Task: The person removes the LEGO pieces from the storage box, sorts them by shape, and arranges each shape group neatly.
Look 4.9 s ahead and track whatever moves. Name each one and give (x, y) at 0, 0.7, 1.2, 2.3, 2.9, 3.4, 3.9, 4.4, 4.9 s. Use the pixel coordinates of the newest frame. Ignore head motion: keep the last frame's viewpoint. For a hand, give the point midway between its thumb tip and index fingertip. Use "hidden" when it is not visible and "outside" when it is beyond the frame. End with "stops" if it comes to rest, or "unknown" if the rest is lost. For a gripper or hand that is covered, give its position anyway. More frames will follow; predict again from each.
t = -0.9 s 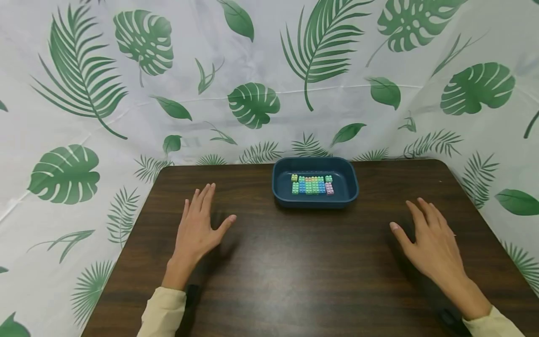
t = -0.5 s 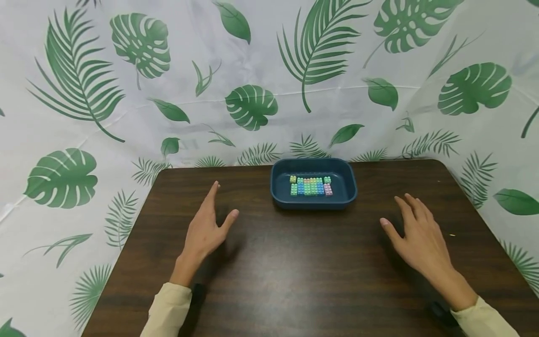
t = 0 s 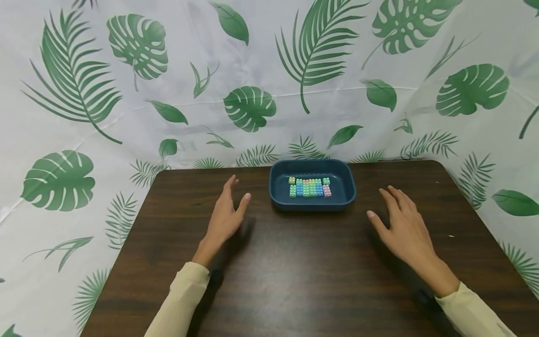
pink rectangular LEGO brick: (327, 191) (327, 191) (327, 191) (326, 191) (327, 192) (326, 187) (325, 183) (296, 203) (294, 223)
left hand: (245, 184) (271, 165) (281, 162) (279, 165) stops
right hand: (378, 200) (354, 183) (334, 178) (326, 190) (329, 189) (330, 194) (326, 184) (297, 204) (294, 232)

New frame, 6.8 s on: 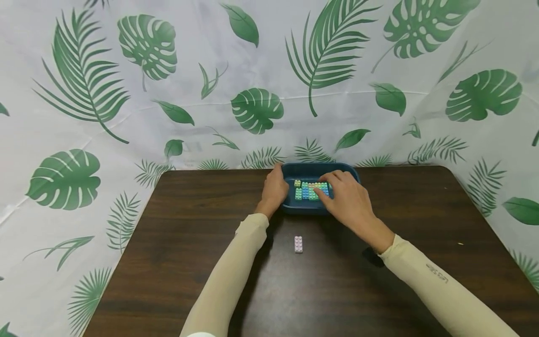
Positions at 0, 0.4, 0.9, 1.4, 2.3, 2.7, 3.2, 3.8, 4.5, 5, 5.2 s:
blue rectangular LEGO brick: (325, 192) (325, 192) (324, 191) (324, 192) (319, 205) (315, 235) (313, 245) stops
right hand: (319, 188) (326, 186) (323, 193) (324, 194) (319, 207) (315, 237) (314, 247) (313, 248) (312, 211) (320, 188) (319, 188)

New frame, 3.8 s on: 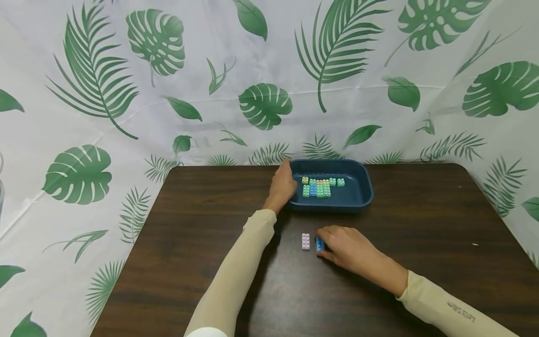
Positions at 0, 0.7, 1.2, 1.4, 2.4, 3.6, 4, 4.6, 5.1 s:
green rectangular LEGO brick: (327, 191) (327, 191) (327, 191) (327, 191) (327, 189) (334, 225) (334, 242) (336, 245) (337, 246)
right hand: (320, 246) (320, 209) (328, 185) (327, 186) (327, 190) (334, 227) (335, 244) (335, 246) (333, 209)

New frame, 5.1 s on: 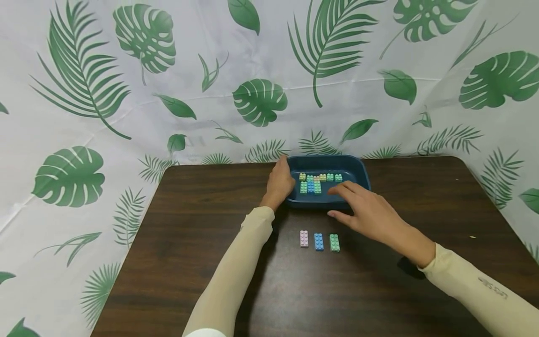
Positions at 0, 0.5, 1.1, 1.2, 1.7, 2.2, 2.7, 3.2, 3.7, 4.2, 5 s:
green rectangular LEGO brick: (318, 187) (318, 187) (318, 187) (318, 187) (317, 188) (317, 187) (319, 184) (327, 206) (351, 239) stops
right hand: (331, 205) (322, 177) (317, 188) (317, 188) (317, 188) (316, 188) (320, 186) (329, 209) (350, 240) (349, 244) (342, 223)

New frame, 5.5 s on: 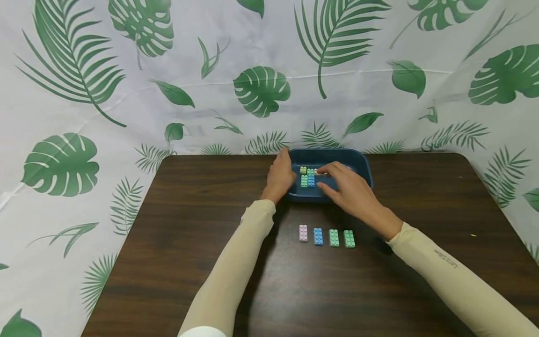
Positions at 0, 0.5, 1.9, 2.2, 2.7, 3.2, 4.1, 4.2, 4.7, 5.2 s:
blue rectangular LEGO brick: (311, 181) (311, 181) (331, 179) (357, 207) (364, 236) stops
right hand: (320, 180) (311, 179) (331, 182) (357, 209) (364, 238) (362, 241) (344, 209) (336, 201) (314, 176) (305, 181)

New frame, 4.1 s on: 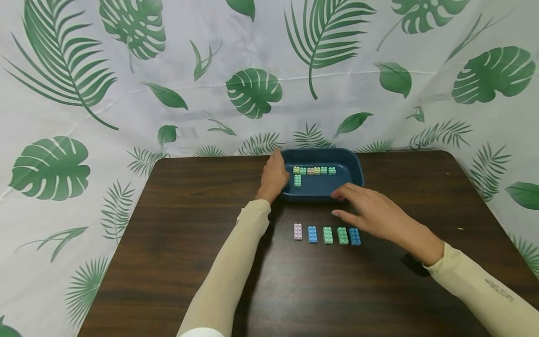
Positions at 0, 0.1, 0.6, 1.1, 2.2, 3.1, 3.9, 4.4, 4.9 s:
green rectangular LEGO brick: (297, 181) (297, 181) (297, 181) (298, 179) (303, 174) (365, 226) (371, 236) stops
right hand: (336, 207) (329, 199) (307, 176) (298, 180) (304, 177) (367, 228) (370, 237) (364, 201) (339, 169)

